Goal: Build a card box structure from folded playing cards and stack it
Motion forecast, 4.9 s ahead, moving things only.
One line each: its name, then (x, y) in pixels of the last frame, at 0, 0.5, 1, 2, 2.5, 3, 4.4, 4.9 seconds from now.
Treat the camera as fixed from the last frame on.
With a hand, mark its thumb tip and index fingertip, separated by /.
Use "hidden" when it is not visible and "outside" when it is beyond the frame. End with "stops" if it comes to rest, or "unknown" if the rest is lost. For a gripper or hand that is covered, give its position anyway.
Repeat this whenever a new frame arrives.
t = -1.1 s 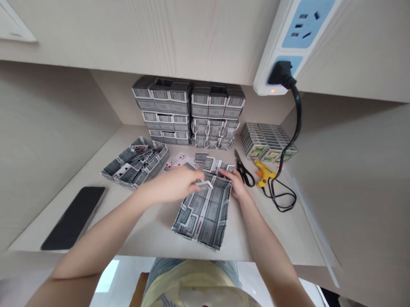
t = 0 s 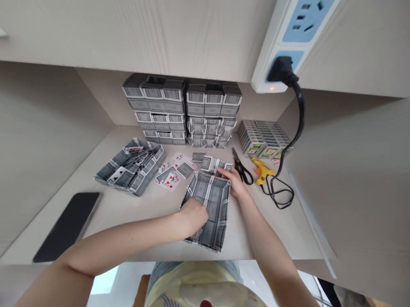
open box made of playing cards: (206, 211) (206, 211) (206, 211) (203, 211) (203, 213) (205, 209) (221, 220) (213, 207)
strip of joined folded cards: (217, 165) (217, 165) (217, 165) (217, 165) (221, 160) (217, 161) (240, 166) (209, 181)
bunch of card scraps: (199, 227) (199, 227) (198, 227) (174, 191) (166, 178) stops
left hand: (201, 217)/(201, 222) (194, 196)/(193, 200) (199, 212)/(206, 203) (176, 171)/(172, 160) (191, 182)/(202, 176) unknown
right hand: (220, 170)/(219, 166) (220, 170)/(219, 166) (220, 170)/(219, 167) (220, 170)/(219, 166) (229, 166)/(228, 162) (226, 168)/(224, 162) (239, 178)/(245, 159) (209, 192)/(203, 164)

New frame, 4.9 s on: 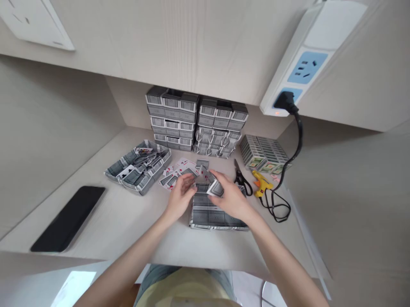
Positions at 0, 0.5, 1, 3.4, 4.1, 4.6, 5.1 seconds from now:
open box made of playing cards: (218, 210) (219, 207) (220, 209) (217, 214) (218, 216) stops
strip of joined folded cards: (215, 186) (210, 199) (216, 201) (212, 182) (211, 178) (211, 179) (213, 176)
left hand: (196, 188)/(194, 175) (200, 179)/(207, 177) (196, 177)/(198, 191) (195, 191)/(187, 198) (197, 190)/(193, 195) stops
right hand: (213, 196)/(210, 170) (215, 218)/(207, 188) (212, 217)/(218, 196) (203, 184)/(203, 184) (204, 182)/(202, 181) stops

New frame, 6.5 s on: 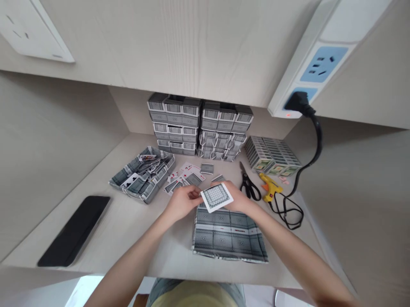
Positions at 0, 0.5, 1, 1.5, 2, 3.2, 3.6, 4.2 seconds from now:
open box made of playing cards: (228, 232) (230, 228) (230, 223) (225, 212) hidden (225, 202) stops
strip of joined folded cards: (217, 197) (217, 187) (216, 213) (209, 206) (203, 210) (205, 202) stops
left hand: (203, 200)/(204, 196) (205, 199)/(203, 198) (203, 197)/(207, 192) (197, 192)/(205, 184) unknown
right hand: (213, 201)/(215, 201) (217, 195)/(214, 196) (216, 198)/(211, 198) (222, 191)/(210, 184) (212, 219)/(205, 209) (212, 221)/(206, 210) (210, 225)/(205, 214) (228, 227)/(210, 213)

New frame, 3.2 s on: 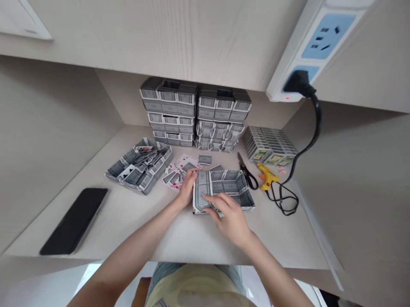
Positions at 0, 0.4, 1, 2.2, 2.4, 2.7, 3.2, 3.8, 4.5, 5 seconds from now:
right hand: (209, 208)/(203, 199) (208, 213)/(202, 202) (225, 214)/(207, 201) (216, 220)/(200, 211) (214, 216)/(201, 209) (208, 218)/(202, 205) (196, 201)/(203, 172) (198, 217)/(202, 174) (195, 221)/(199, 178) (193, 225)/(200, 178)

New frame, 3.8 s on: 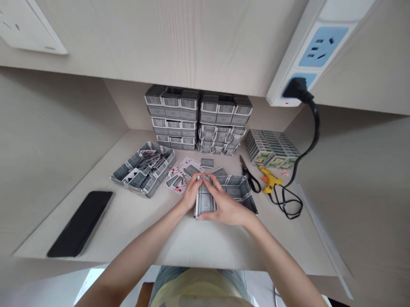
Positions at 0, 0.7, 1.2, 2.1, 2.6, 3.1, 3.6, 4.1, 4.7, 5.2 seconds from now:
open box made of playing cards: (225, 196) (224, 199) (225, 201) (211, 222) stops
strip of joined folded cards: (205, 198) (202, 200) (202, 201) (187, 221) stops
folded grey-backed card: (192, 171) (192, 171) (192, 171) (193, 171) (197, 172) (212, 185) stops
left hand: (201, 180)/(206, 178) (200, 180)/(207, 178) (202, 181)/(206, 183) (194, 177)/(191, 167) (197, 183)/(193, 166) (196, 183)/(189, 165) (195, 181)/(188, 164) (194, 181)/(187, 166) (193, 177)/(187, 160) (195, 164)/(191, 165)
right hand: (201, 220)/(204, 177) (198, 224)/(202, 181) (196, 228)/(202, 181) (226, 170)/(225, 169) (213, 173)/(212, 171) (214, 176)/(223, 162) (211, 179)/(215, 162) (210, 181)/(217, 163) (218, 170)/(217, 169) (220, 170)/(220, 165)

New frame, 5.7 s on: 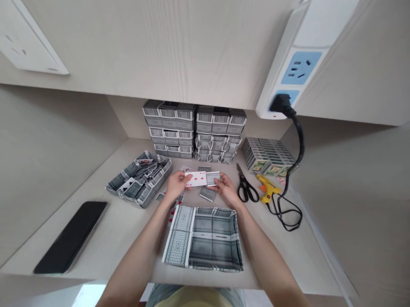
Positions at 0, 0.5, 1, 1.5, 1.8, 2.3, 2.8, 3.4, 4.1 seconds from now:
red diamond playing card: (195, 179) (199, 182) (200, 184) (200, 181) (198, 180) (201, 181) (199, 178) (201, 184) (201, 187)
left hand: (193, 176)/(188, 177) (198, 182)/(195, 184) (199, 184)/(199, 187) (198, 181)/(198, 183) (196, 179)/(196, 182) (198, 180)/(198, 183) (196, 178)/(196, 180) (198, 183)/(196, 188) (198, 186)/(192, 194)

